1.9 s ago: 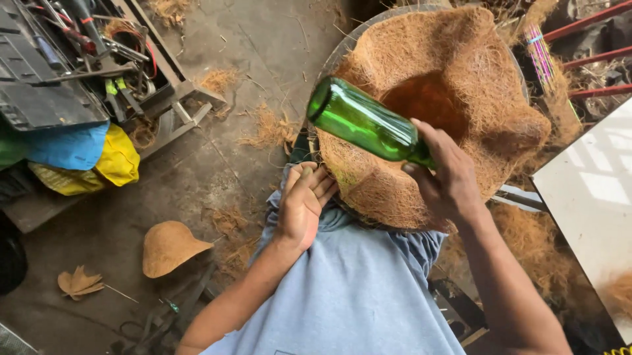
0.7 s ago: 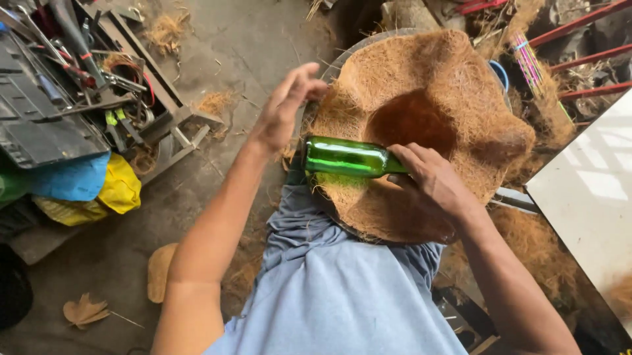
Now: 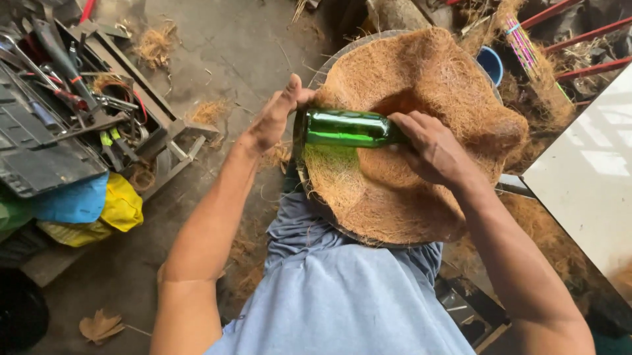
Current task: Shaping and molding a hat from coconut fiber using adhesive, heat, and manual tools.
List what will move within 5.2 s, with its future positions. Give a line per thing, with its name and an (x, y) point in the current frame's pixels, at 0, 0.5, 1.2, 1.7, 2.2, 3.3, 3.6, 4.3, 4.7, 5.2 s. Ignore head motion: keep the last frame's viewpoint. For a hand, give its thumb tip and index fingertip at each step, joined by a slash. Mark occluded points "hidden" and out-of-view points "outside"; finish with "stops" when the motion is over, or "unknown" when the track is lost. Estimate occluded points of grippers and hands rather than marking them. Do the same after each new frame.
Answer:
green glass bottle: (354, 129) (356, 93) (385, 83) (384, 92) (383, 88) (592, 46) (521, 46) (357, 90) (368, 123) (352, 147)
wavy-brimmed coconut fiber hat: (407, 133) (414, 129) (416, 139) (413, 148) (418, 144) (423, 139) (398, 143) (405, 139) stops
round gray hat mold: (399, 136) (403, 132) (408, 141) (406, 151) (411, 147) (415, 137) (395, 150) (402, 145) stops
left hand: (294, 79)/(334, 93) (277, 69)/(325, 79) (299, 46)/(313, 56) (309, 51)/(328, 74) (310, 52)/(332, 75) (293, 162)/(290, 124) (304, 213)/(290, 173) (334, 109)/(318, 57) (299, 66)/(309, 45) (306, 56)/(321, 49)
right hand: (390, 148)/(388, 117) (392, 128)/(378, 124) (415, 124)/(405, 129) (399, 137)/(412, 143) (386, 135)/(396, 140) (565, 81)/(558, 66) (483, 85)/(511, 74) (367, 132)/(384, 122) (396, 155)/(402, 138) (389, 165)/(389, 148)

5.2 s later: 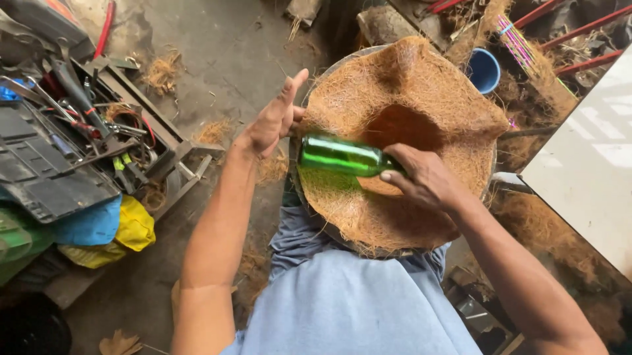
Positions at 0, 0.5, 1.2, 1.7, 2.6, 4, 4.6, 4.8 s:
green glass bottle: (348, 158) (363, 122) (337, 115) (364, 164) (576, 102) (412, 93) (395, 118) (355, 138)
wavy-brimmed coconut fiber hat: (398, 146) (397, 146) (401, 146) (404, 149) (394, 148) (392, 159) (392, 148) (393, 148)
left hand: (293, 75)/(309, 67) (305, 84)/(303, 72) (257, 69)/(298, 76) (278, 72)/(303, 81) (296, 78)/(303, 69) (317, 106)/(318, 109) (313, 90)/(317, 103) (297, 83)/(324, 95)
right hand: (384, 173)/(384, 156) (387, 161)/(399, 146) (357, 158)/(370, 140) (401, 185)/(404, 168) (499, 146)/(537, 130) (423, 148)/(436, 129) (405, 162)/(418, 143) (383, 164)/(395, 142)

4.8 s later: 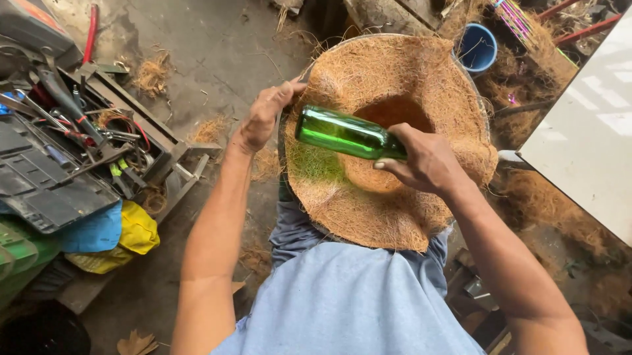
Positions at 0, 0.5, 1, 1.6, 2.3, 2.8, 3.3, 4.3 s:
green glass bottle: (349, 135) (338, 147) (343, 89) (351, 73) (424, 139) (368, 168) (394, 179) (406, 192)
left hand: (283, 84)/(313, 93) (287, 92)/(301, 98) (318, 107)/(315, 111) (311, 93)/(325, 91) (307, 95)/(291, 115) (302, 102)/(318, 77) (312, 102)/(329, 102) (319, 95)/(310, 113)
right hand: (379, 159)/(389, 136) (367, 166)/(377, 148) (363, 126)/(380, 116) (369, 116)/(390, 109) (448, 169)/(461, 140) (369, 182)/(375, 180) (419, 187)/(431, 195) (435, 218)/(432, 200)

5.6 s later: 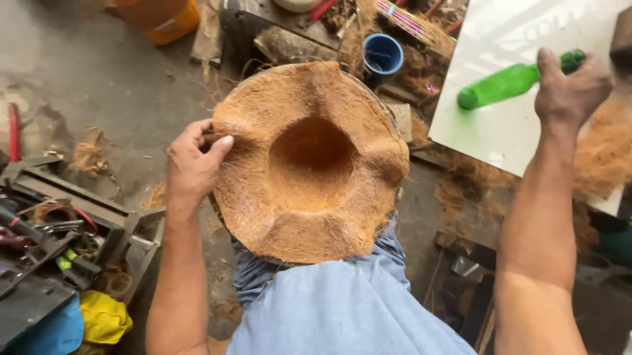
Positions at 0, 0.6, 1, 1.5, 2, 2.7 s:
wavy-brimmed coconut fiber hat: (311, 163) (310, 166) (304, 166) (310, 172) (309, 178) (320, 197)
left hand: (229, 143)/(220, 122) (232, 144)/(229, 146) (231, 138)/(227, 147) (237, 151)/(230, 157) (242, 169)/(238, 170) (242, 220)/(233, 205)
right hand: (550, 48)/(558, 72) (509, 66)/(495, 75) (336, 92)/(333, 64) (351, 115)/(349, 108) (350, 133)/(350, 130) (416, 176)/(409, 166)

